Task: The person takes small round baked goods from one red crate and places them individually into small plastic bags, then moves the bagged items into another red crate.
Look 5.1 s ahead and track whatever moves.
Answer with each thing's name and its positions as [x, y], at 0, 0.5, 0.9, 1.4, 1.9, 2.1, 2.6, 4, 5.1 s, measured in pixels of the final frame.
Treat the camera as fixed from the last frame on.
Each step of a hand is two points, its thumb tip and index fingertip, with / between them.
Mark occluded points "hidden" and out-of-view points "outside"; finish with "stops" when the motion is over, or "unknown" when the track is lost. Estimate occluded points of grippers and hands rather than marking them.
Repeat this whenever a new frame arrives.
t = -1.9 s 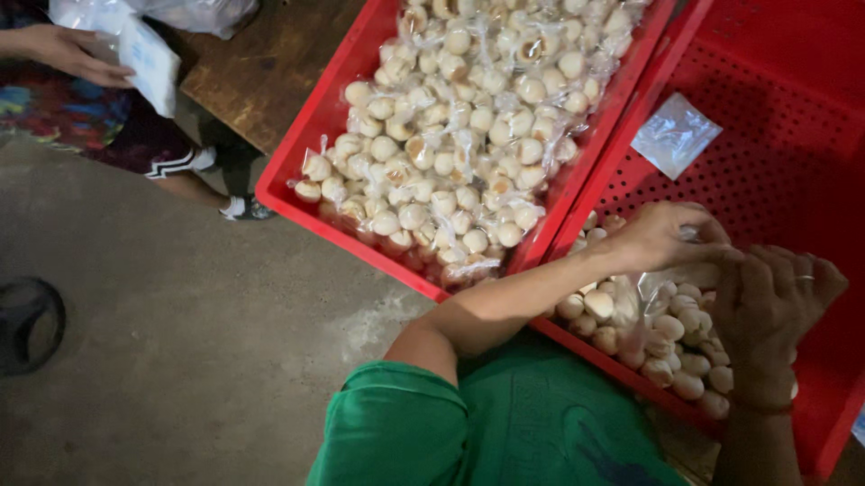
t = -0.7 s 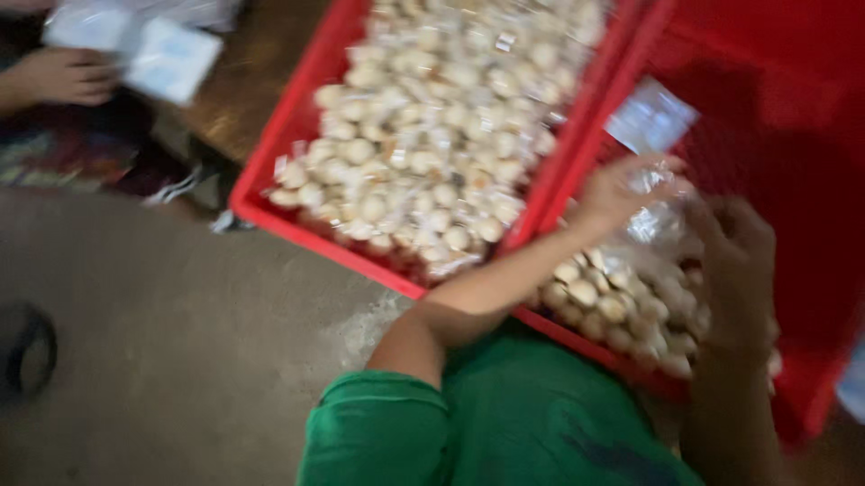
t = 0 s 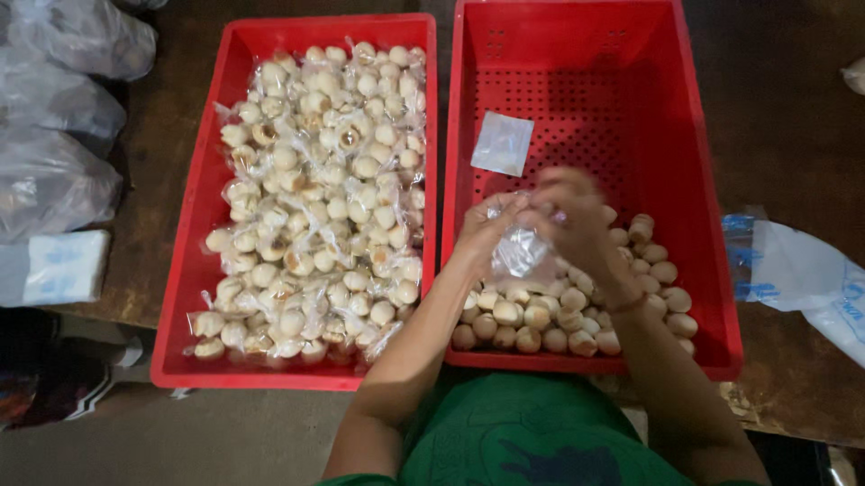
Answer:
bunch of empty clear plastic bags: [520, 257] [465, 201] [474, 211] [482, 238] [507, 253] [505, 249] [483, 244] [518, 246] [542, 245]
small clear plastic bag: [530, 216] [456, 153] [459, 155] [488, 174] [529, 213] [528, 201] [529, 218] [534, 199] [557, 172]
handful of small round pastries: hidden hidden hidden [568, 182] [546, 198] [541, 206] [528, 230] [537, 205] [557, 172]
small round pastry: hidden hidden hidden [498, 232] [507, 137] stops
left hand: [518, 200]/[520, 200] [432, 168]/[435, 163] [438, 170]/[441, 150] [490, 177]/[482, 128] [522, 208]/[521, 165] [524, 200]/[524, 154] [512, 193]/[510, 180] [531, 188]/[531, 181] [529, 168]/[524, 162]
right hand: [540, 201]/[551, 190] [488, 220]/[497, 203] [452, 242]/[446, 235] [566, 178]/[551, 167] [550, 178]/[535, 181] [546, 193]/[533, 173] [553, 199]/[554, 203] [549, 195]/[541, 185] [578, 180]/[578, 186]

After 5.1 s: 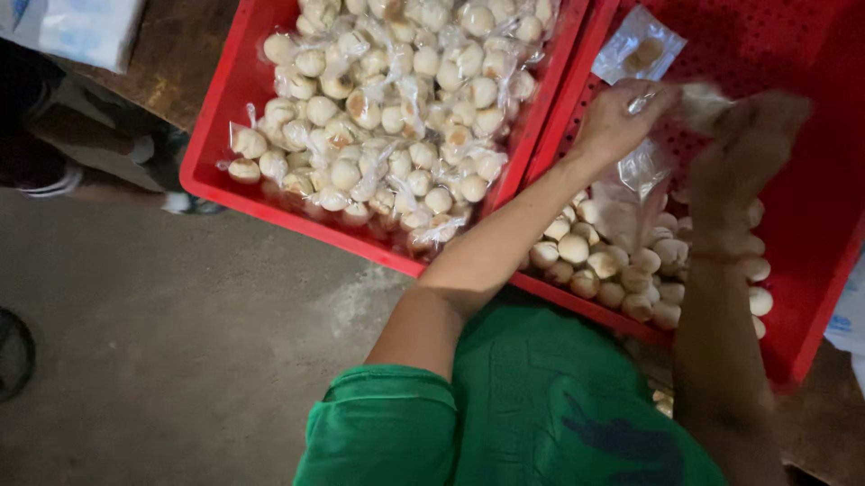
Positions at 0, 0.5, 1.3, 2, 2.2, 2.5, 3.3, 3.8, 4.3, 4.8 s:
bunch of empty clear plastic bags: [635, 189] [664, 171] [611, 189] [607, 186] [623, 154] [619, 158] [602, 172] [605, 194] [613, 179] [650, 147]
small clear plastic bag: [703, 108] [438, 194] hidden hidden hidden hidden hidden hidden hidden hidden
small clear plastic bag: hidden hidden [675, 123] [654, 106] [657, 74] [648, 101] [640, 108] [642, 152] [661, 112] [751, 51]
handful of small round pastries: [703, 108] [438, 194] hidden hidden hidden hidden hidden hidden hidden hidden
handful of small round pastries: hidden hidden hidden hidden hidden hidden [664, 167] [673, 155] [664, 119] [759, 40]
left hand: [668, 92]/[661, 84] [673, 99]/[671, 82] [648, 97]/[649, 100] [633, 94]/[630, 81] [633, 79]/[626, 49] [621, 92]/[645, 81] [632, 112]/[651, 91] [637, 147]/[665, 91] [656, 118]/[685, 78] [695, 86]/[695, 82]
right hand: [729, 125]/[726, 132] [726, 125]/[727, 123] [741, 90]/[728, 107] [730, 115]/[740, 115] [709, 145]/[754, 131] [636, 186]/[662, 167] [670, 154]/[678, 142] [693, 115]/[665, 110] [710, 124]/[704, 113] [780, 114]/[769, 125]

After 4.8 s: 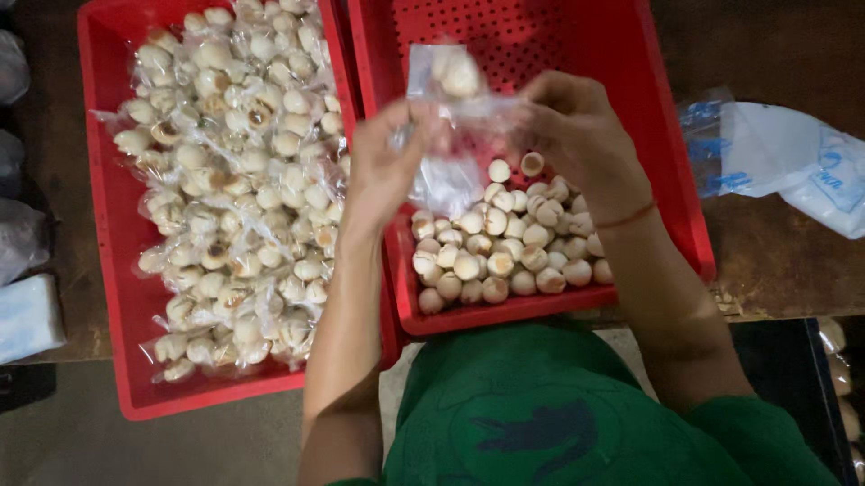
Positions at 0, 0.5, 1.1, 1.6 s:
bunch of empty clear plastic bags: [446, 182] [469, 199] [463, 194] [394, 239]
small clear plastic bag: [461, 84] [463, 135] [472, 129] [387, 168]
handful of small round pastries: [459, 74] [463, 145] [475, 133] [389, 173]
left hand: [444, 125]/[445, 119] [456, 119]/[469, 119] [468, 107]/[474, 100] [374, 164]/[373, 157]
right hand: [512, 115]/[511, 126] [489, 132]/[482, 135] [487, 119]/[482, 118] [404, 148]/[401, 150]

